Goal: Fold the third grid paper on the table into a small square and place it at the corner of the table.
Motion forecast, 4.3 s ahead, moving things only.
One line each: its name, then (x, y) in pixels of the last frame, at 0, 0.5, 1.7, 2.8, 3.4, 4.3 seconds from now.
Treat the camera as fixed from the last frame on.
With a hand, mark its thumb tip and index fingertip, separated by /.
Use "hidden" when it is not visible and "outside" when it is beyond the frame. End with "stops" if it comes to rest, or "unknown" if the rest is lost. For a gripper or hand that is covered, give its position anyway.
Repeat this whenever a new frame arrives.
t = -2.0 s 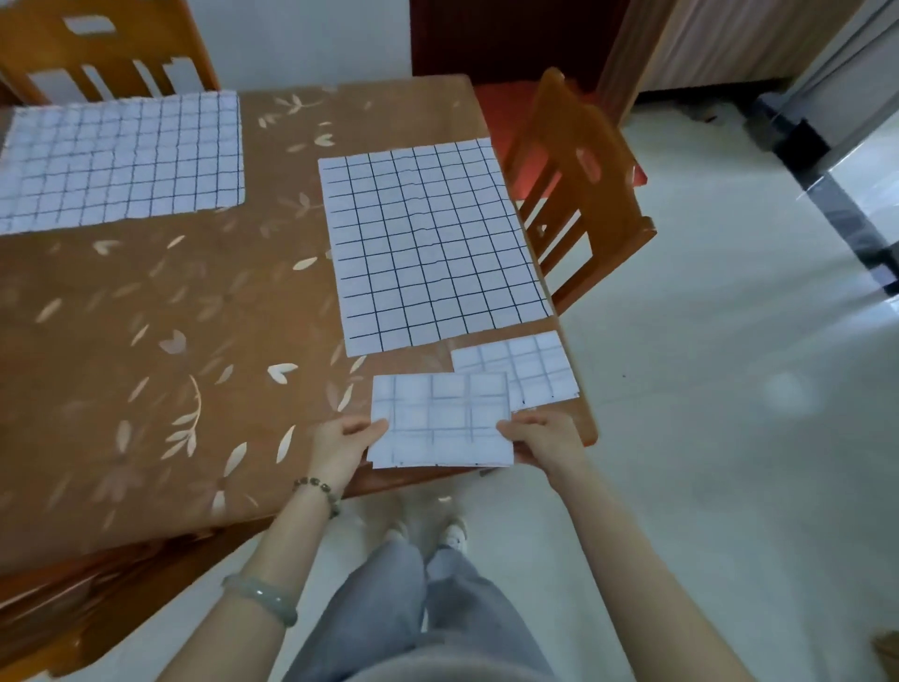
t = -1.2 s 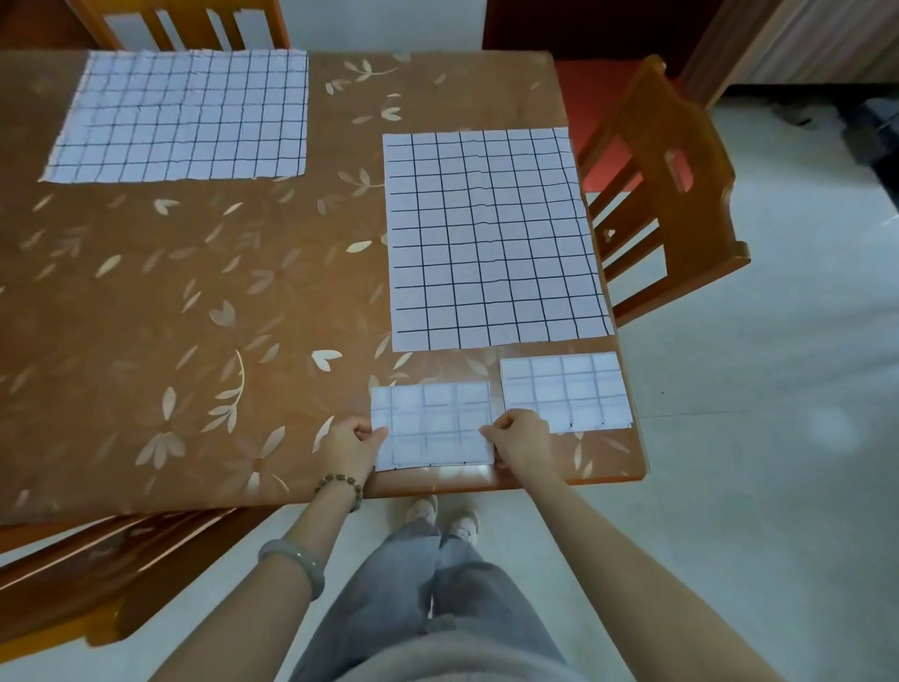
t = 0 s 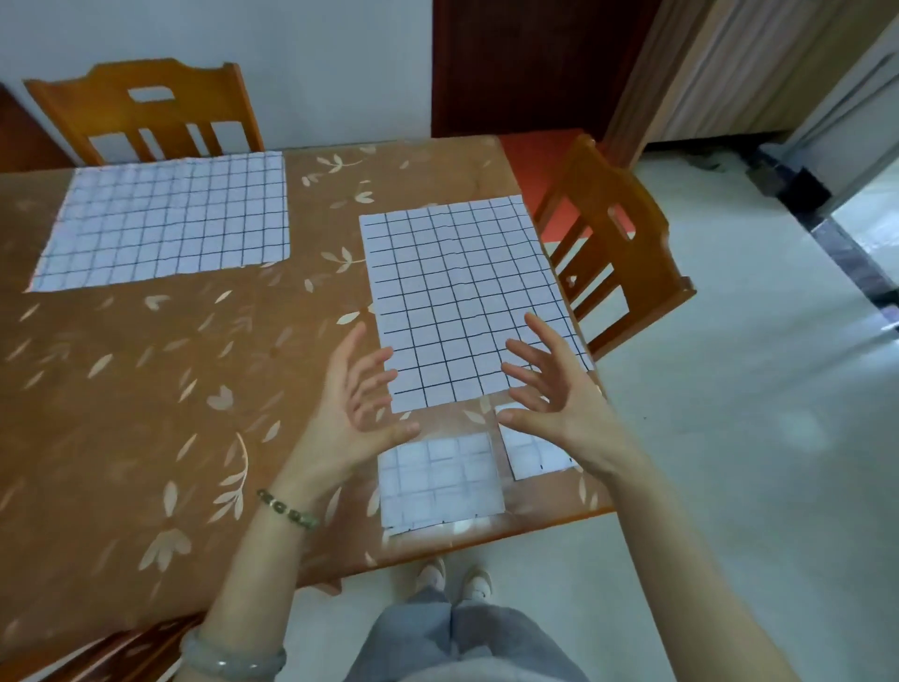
left hand: (426, 431)/(368, 323) (687, 398)/(655, 286) (869, 143)/(826, 87) outside outside outside
right hand: (495, 417)/(520, 317) (743, 426)/(805, 346) outside outside outside outside

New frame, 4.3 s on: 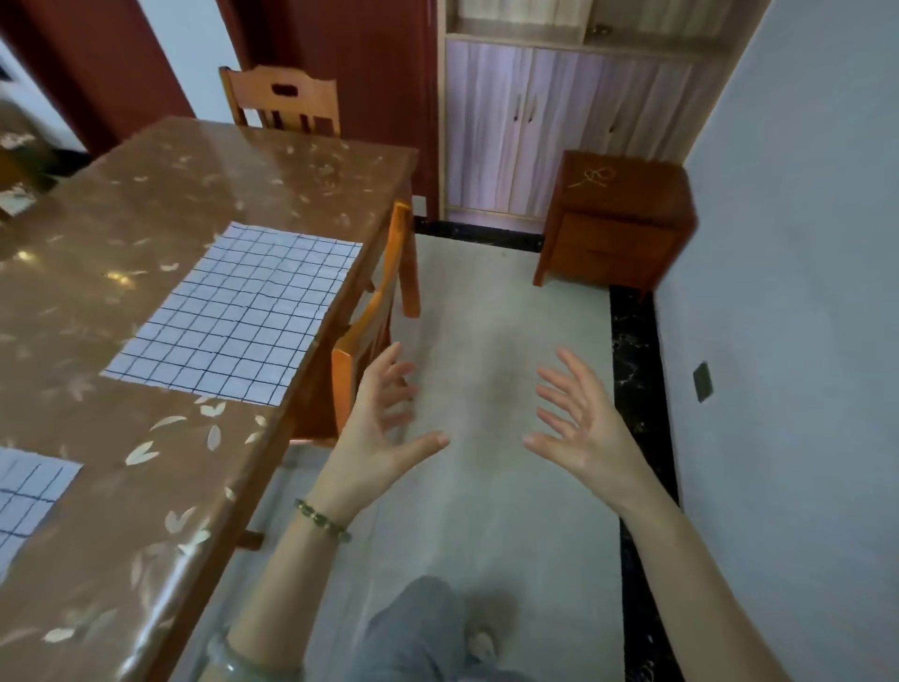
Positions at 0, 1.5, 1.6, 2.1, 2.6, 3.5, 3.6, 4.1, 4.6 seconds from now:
white grid paper: (242, 307) (242, 307) (242, 307) (242, 307) (256, 298) (251, 271) (240, 243) (229, 230) (281, 266)
left hand: (453, 435)/(403, 339) (264, 212)/(197, 228) (260, 219)/(195, 239) (222, 324)/(179, 352) (204, 351)/(182, 387) (167, 269)/(180, 269) (175, 248)/(185, 249) (253, 195)/(252, 207) (269, 251)/(238, 286)
right hand: (517, 443)/(551, 351) (283, 209)/(241, 183) (278, 213)/(235, 190) (260, 273)/(218, 264) (290, 307)/(236, 294) (250, 271)/(234, 269) (237, 247)/(230, 249) (237, 208)/(240, 209) (284, 237)/(286, 241)

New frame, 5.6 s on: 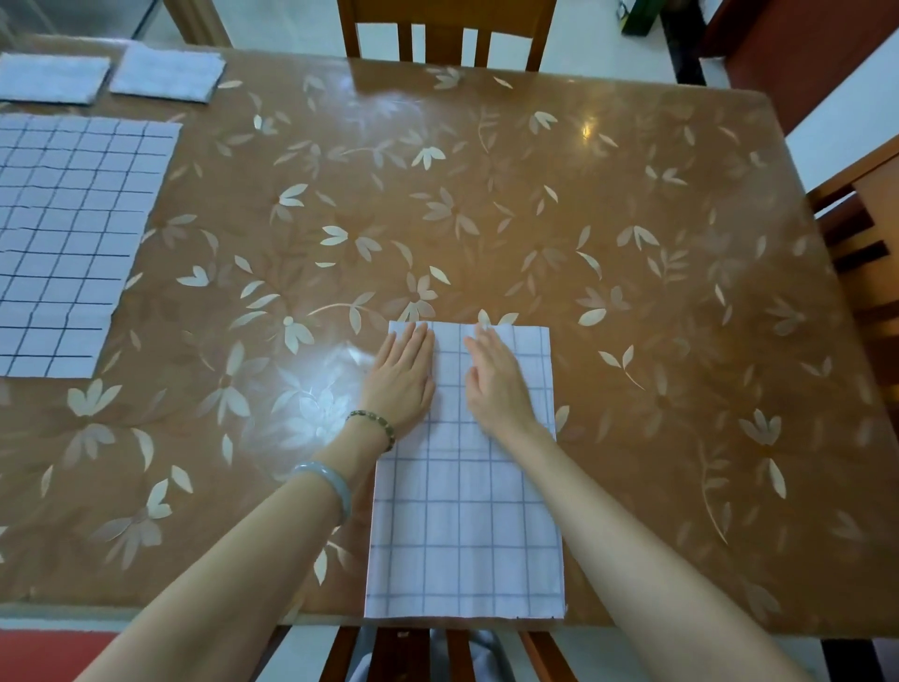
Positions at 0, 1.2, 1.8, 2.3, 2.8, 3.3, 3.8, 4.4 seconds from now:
white grid paper: (466, 461) (467, 456) (468, 457) (467, 459) (468, 459) (465, 458) (460, 448) (465, 485)
left hand: (425, 373)/(421, 340) (425, 455)/(401, 404) (436, 553)/(418, 485) (391, 466)/(355, 416) (399, 335)/(384, 319) (408, 318)/(404, 320) (392, 333)/(396, 326) (377, 459)/(380, 450)
right hand: (475, 366)/(469, 339) (495, 456)/(518, 415) (465, 535)/(482, 483) (550, 473)/(557, 438) (548, 336)/(548, 322) (532, 339)/(529, 317) (539, 336)/(539, 334) (572, 452)/(560, 438)

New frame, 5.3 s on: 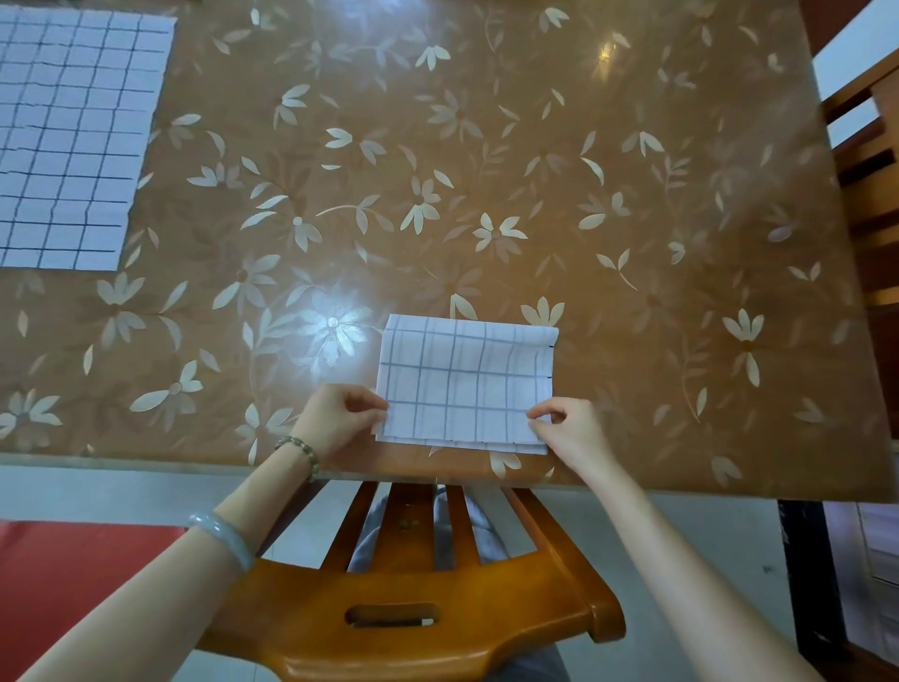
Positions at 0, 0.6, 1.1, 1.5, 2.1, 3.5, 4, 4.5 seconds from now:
left hand: (384, 414)/(388, 409) (385, 422)/(392, 418) (386, 423)/(394, 421) (391, 456)/(405, 408) (425, 391)/(425, 354) (424, 403)/(399, 307) (446, 376)/(406, 300) (443, 369)/(437, 331)
right hand: (533, 421)/(525, 416) (532, 427)/(521, 416) (534, 430)/(521, 418) (530, 431)/(535, 417) (467, 394)/(459, 353) (420, 366)/(431, 330) (519, 367)/(548, 335) (460, 368)/(472, 332)

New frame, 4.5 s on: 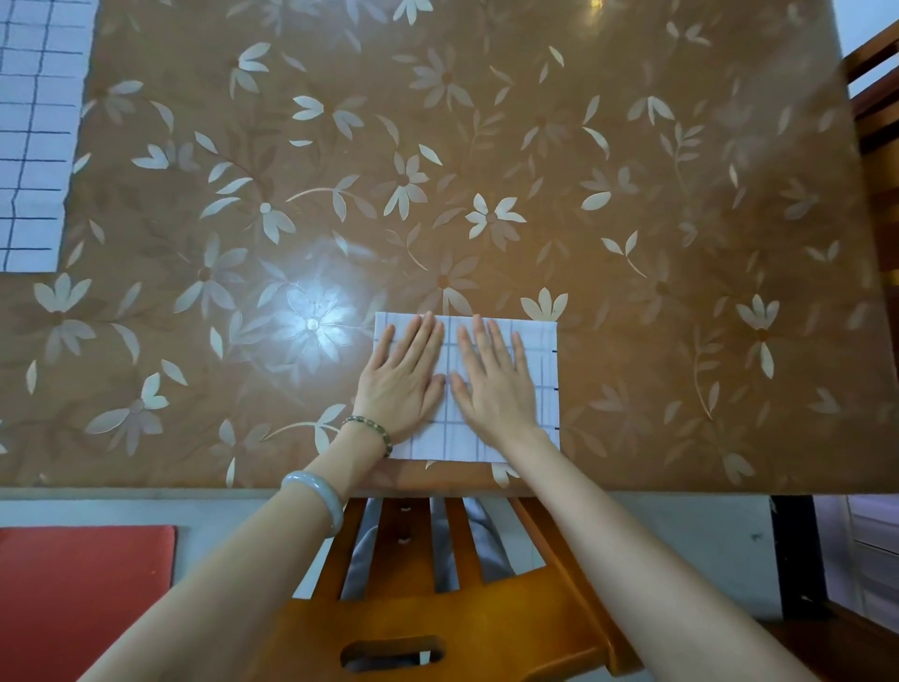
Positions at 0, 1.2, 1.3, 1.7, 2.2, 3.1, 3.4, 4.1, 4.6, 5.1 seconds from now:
white grid paper: (465, 388) (465, 389) (464, 391) (466, 392) (445, 364) (451, 364) (450, 359) (447, 383) (444, 389) (443, 389)
left hand: (438, 372)/(430, 329) (397, 357)/(348, 315) (403, 354)/(357, 328) (401, 362)/(376, 370) (418, 267)/(405, 255) (405, 296)/(402, 277) (405, 294)/(388, 289) (389, 369)/(381, 358) (358, 390)/(377, 401) (371, 373)/(356, 355)
right hand: (457, 370)/(467, 329) (524, 343)/(524, 307) (498, 328)/(492, 312) (480, 325)/(475, 321) (492, 340)/(498, 349) (517, 299)/(515, 277) (515, 296)/(521, 280) (521, 346)/(512, 344) (512, 363)/(508, 349) (513, 360)/(512, 341)

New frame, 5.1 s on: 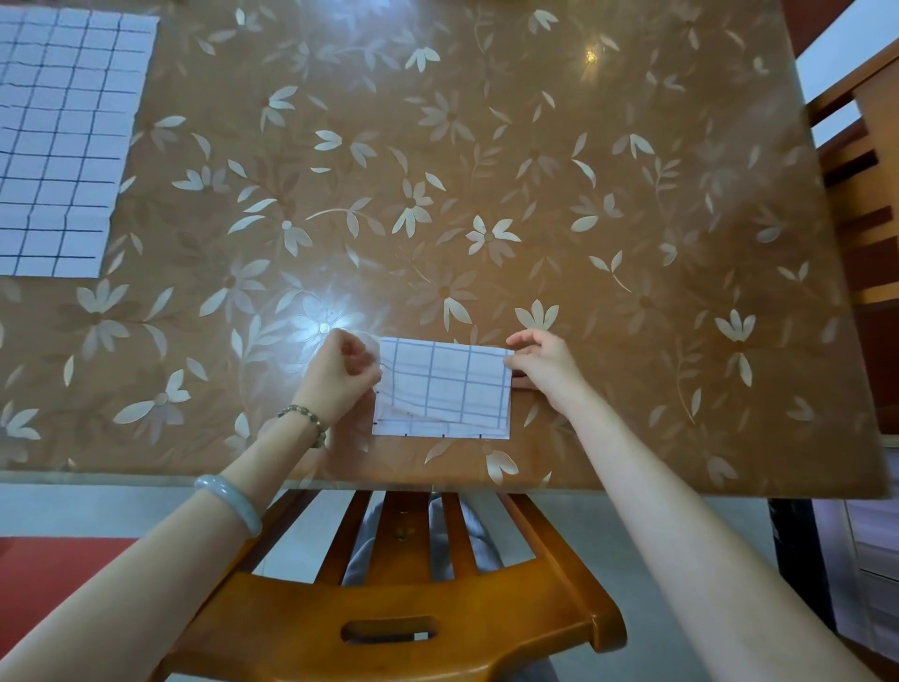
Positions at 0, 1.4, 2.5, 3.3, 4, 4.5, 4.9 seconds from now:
white grid paper: (442, 388) (446, 394) (448, 393) (446, 392) (445, 392) (429, 380) (258, 396)
left hand: (377, 372)/(364, 355) (395, 384)/(376, 352) (443, 408)/(439, 357) (441, 426)/(423, 349) (411, 363)/(401, 341) (393, 353)/(383, 356) (200, 432)/(214, 412)
right hand: (507, 363)/(506, 346) (509, 371)/(508, 348) (452, 397)/(469, 359) (452, 391)/(477, 347) (507, 370)/(508, 352) (485, 371)/(480, 363) (311, 341)/(313, 340)

